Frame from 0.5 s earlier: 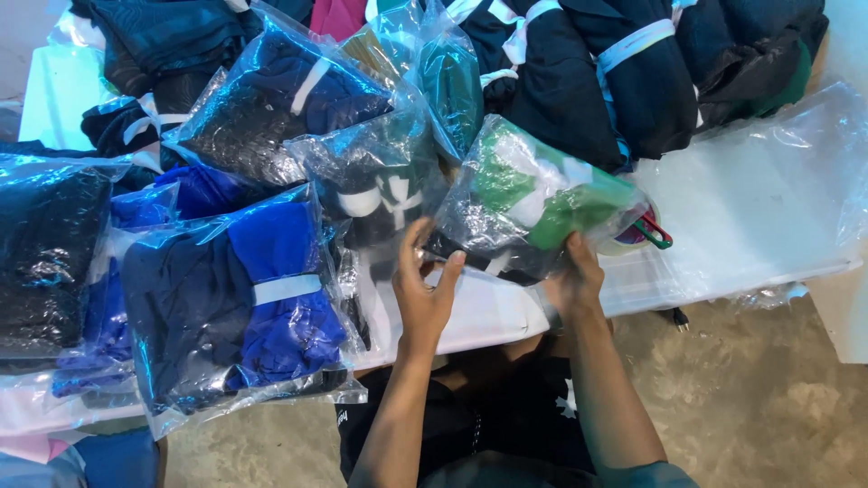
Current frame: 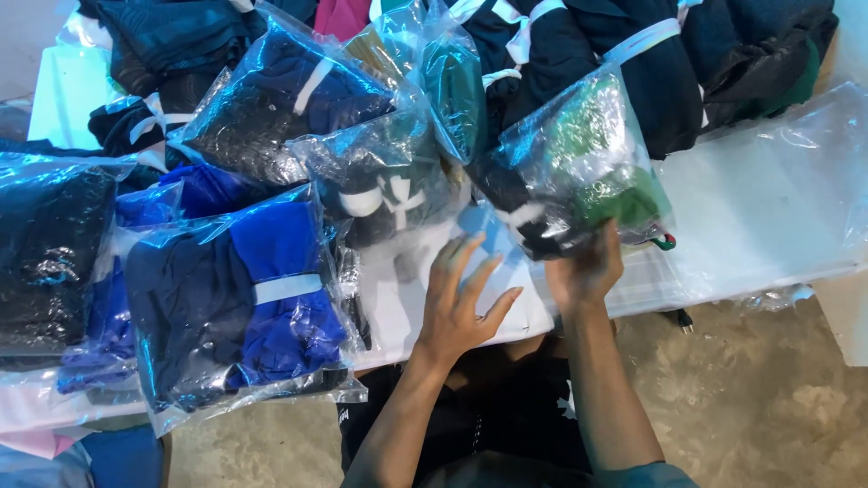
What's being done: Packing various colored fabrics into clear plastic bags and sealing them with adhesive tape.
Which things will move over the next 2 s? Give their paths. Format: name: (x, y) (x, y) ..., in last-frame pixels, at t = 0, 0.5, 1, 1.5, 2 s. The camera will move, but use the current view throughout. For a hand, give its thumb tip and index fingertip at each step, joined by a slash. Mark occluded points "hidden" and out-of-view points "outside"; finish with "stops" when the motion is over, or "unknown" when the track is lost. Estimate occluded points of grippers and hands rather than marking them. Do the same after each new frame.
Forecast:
clear plastic bag of green and black fabric: (572, 169) (594, 177) (484, 149) (485, 152) (477, 129)
left hand: (519, 286)/(500, 255) (566, 286)/(547, 215) (456, 222)/(458, 194) (491, 213)/(471, 203) (463, 178)/(451, 187)
right hand: (610, 221)/(592, 200) (550, 255)/(565, 234) (473, 253)/(491, 198) (489, 243)/(517, 185) (480, 232)/(492, 176)

